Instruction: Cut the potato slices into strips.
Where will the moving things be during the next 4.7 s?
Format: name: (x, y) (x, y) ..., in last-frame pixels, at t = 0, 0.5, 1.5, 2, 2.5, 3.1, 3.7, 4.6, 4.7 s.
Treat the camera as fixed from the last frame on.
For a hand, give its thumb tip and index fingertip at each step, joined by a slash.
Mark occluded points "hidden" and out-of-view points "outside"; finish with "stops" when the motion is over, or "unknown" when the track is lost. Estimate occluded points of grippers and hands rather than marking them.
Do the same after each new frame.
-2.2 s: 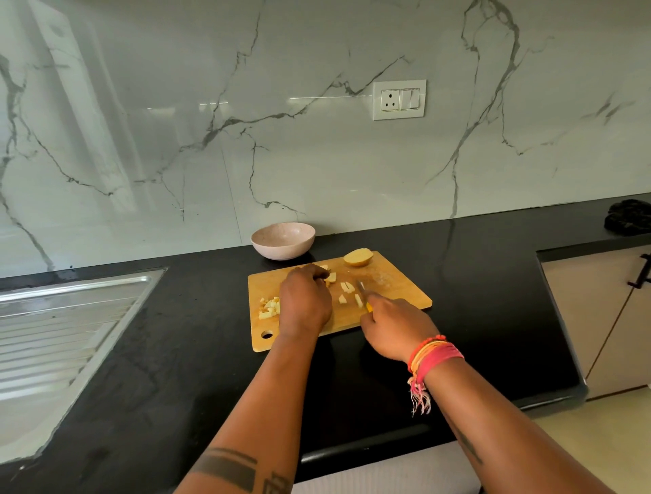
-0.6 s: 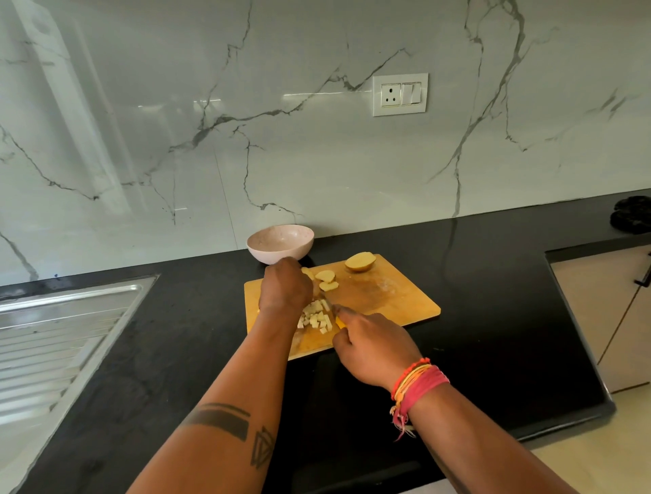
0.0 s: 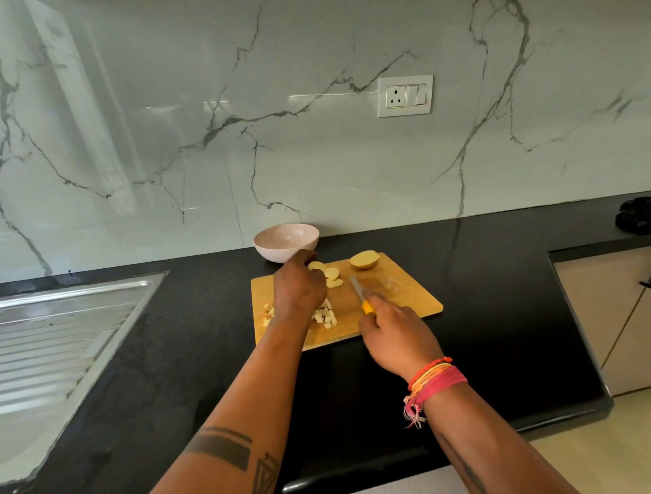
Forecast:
yellow-handled knife: (362, 297) (379, 305) (361, 308) (373, 313) (362, 306) (359, 313) (382, 309) (379, 310) (374, 311)
potato slice: (335, 283) (357, 296) (356, 297) (360, 300) (356, 296) (360, 300) stops
potato slice: (316, 266) (331, 273) stops
left hand: (309, 273)/(315, 251) (357, 292)/(350, 282) (354, 298)/(351, 285) (352, 298)/(350, 288) (349, 298)/(351, 303) (343, 296)/(351, 295) (359, 296)/(354, 283) (358, 299)/(359, 286) (357, 299)/(361, 290)
right hand: (365, 310)/(360, 286) (379, 314)/(378, 288) (361, 326)/(362, 300) (375, 332)/(373, 298) (365, 325)/(360, 305) (359, 327)/(357, 304) (387, 325)/(380, 293) (381, 322)/(378, 292) (376, 324)/(372, 294)

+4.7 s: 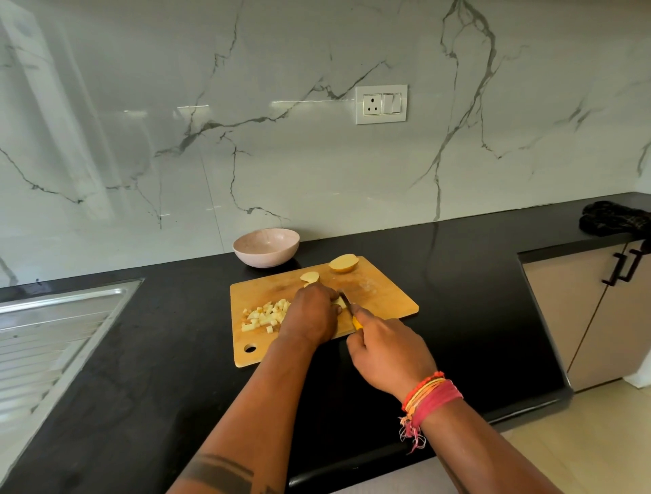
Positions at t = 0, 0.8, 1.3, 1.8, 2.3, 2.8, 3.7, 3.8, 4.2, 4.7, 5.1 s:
yellow-handled knife: (351, 313) (351, 313) (348, 316) (337, 308) (349, 321) (335, 311) (325, 318) (316, 314) (338, 290) (340, 286) (347, 287)
potato slice: (340, 303) (339, 303) (341, 303) (334, 295) (334, 302) (334, 297) (319, 306) (313, 312) (309, 322) hidden hidden
left hand: (336, 302)/(340, 293) (333, 301)/(337, 299) (334, 297)/(336, 298) (325, 304)/(333, 303) (330, 304)/(328, 298) (323, 299)/(327, 300) (297, 276)/(307, 268) (294, 276)/(304, 268) (298, 278)/(306, 271) (320, 285)/(307, 279) (316, 293)/(308, 274)
right hand: (353, 326)/(349, 296) (350, 328)/(349, 297) (352, 342)/(349, 310) (337, 321)/(336, 306) (354, 340)/(347, 303) (336, 325)/(332, 311) (327, 332)/(326, 308) (317, 335)/(316, 312) (342, 301)/(336, 275) (340, 292)/(336, 270) (350, 293)/(346, 274)

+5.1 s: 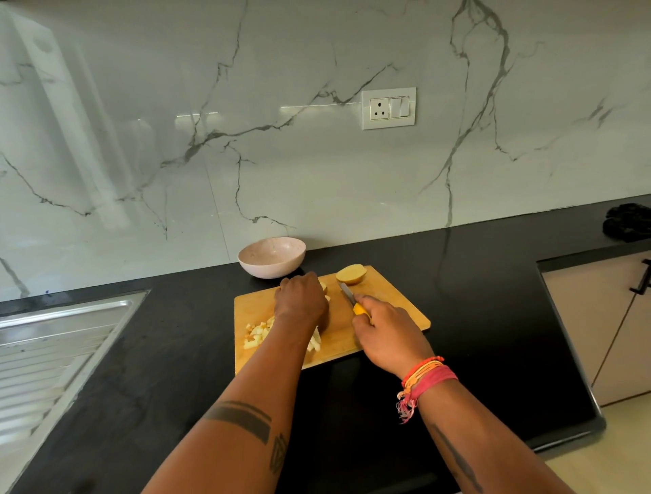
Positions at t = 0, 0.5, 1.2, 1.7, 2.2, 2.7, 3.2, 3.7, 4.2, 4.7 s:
yellow-handled knife: (353, 301) (367, 304) (366, 313) (357, 326) (356, 331) (364, 333) (354, 332) (380, 326) (369, 334) (361, 332)
potato slice: (327, 296) (347, 298) (349, 316) (349, 320) stops
left hand: (322, 307)/(313, 286) (346, 298)/(352, 292) (350, 316)/(351, 305) (345, 313)/(348, 305) (345, 312)/(346, 310) (343, 312)/(342, 307) (340, 312)/(342, 309) (357, 312)/(349, 299) (346, 317)/(346, 298) (344, 314)/(343, 302)
right hand: (356, 309)/(352, 288) (372, 313)/(368, 292) (374, 324)/(370, 300) (358, 337)/(356, 309) (358, 351)/(354, 318) (365, 346)/(358, 314) (357, 352)/(351, 337) (385, 338)/(378, 309) (371, 346)/(367, 320) (363, 344)/(357, 320)

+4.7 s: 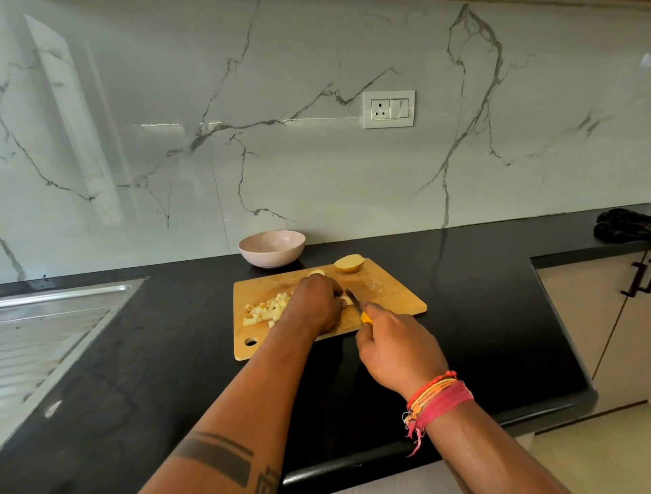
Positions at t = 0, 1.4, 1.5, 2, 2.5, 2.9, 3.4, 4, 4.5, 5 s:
yellow-handled knife: (359, 309) (347, 309) (352, 316) (346, 309) (352, 319) (361, 311) (325, 291) (348, 273) (353, 275) (360, 275)
potato slice: (316, 272) (316, 272) (316, 272) (316, 272) (316, 272) (316, 272) (316, 272) hidden hidden (343, 267)
left hand: (343, 296)/(341, 286) (336, 294)/(335, 294) (337, 293)/(336, 291) (330, 293)/(329, 293) (333, 293)/(329, 293) (321, 284)/(329, 284) (302, 274)/(312, 270) (325, 282)/(322, 267) (319, 288)/(319, 269) (340, 276)/(344, 263)
right hand: (361, 319)/(356, 298) (348, 325)/(342, 313) (355, 331)/(346, 310) (350, 322)/(343, 307) (357, 331)/(346, 307) (363, 326)/(361, 301) (329, 299)/(322, 284) (357, 274)/(348, 263) (362, 276)/(355, 263) (366, 279)/(358, 265)

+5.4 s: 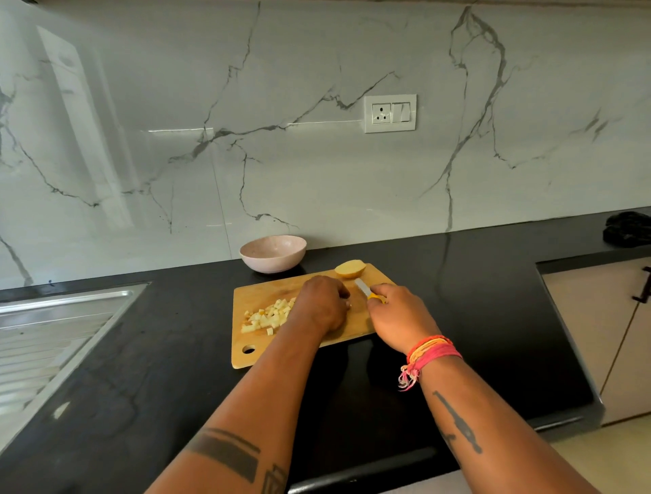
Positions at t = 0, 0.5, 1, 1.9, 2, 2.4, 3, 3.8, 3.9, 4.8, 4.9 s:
yellow-handled knife: (368, 292) (367, 297) (361, 305) (358, 311) (361, 313) (368, 312) (361, 318) (364, 309) (365, 307) (375, 309) (368, 312)
right hand: (372, 294)/(367, 281) (368, 299)/(366, 282) (362, 310)/(358, 293) (359, 322)/(352, 309) (362, 328)/(355, 308) (371, 325)/(362, 297) (368, 332)/(357, 312) (371, 317)/(361, 296) (370, 315)/(361, 295) (376, 318)/(367, 298) (372, 321)/(363, 299)

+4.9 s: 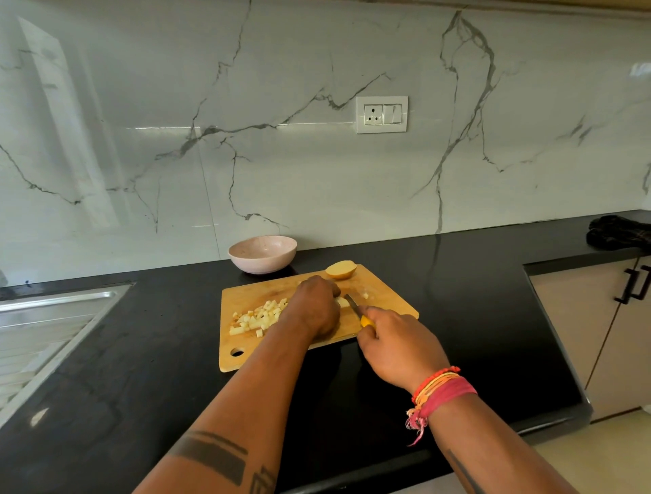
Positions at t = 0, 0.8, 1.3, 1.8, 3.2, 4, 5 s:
yellow-handled knife: (359, 313) (352, 315) (345, 308) (351, 322) (326, 312) (349, 286) (349, 291)
potato slice: (342, 303) (342, 301) (337, 302) (342, 302) (316, 303) hidden hidden
left hand: (333, 300)/(338, 287) (334, 297)/(333, 303) (330, 297)/(332, 295) (334, 297)/(330, 296) (296, 281)/(303, 279) (316, 278)/(312, 274) (313, 268)/(310, 258)
right hand: (363, 322)/(355, 300) (356, 334)/(350, 317) (346, 317)/(341, 307) (356, 338)/(346, 313) (324, 328)/(324, 321) (348, 290)/(345, 272) (349, 295)/(348, 277)

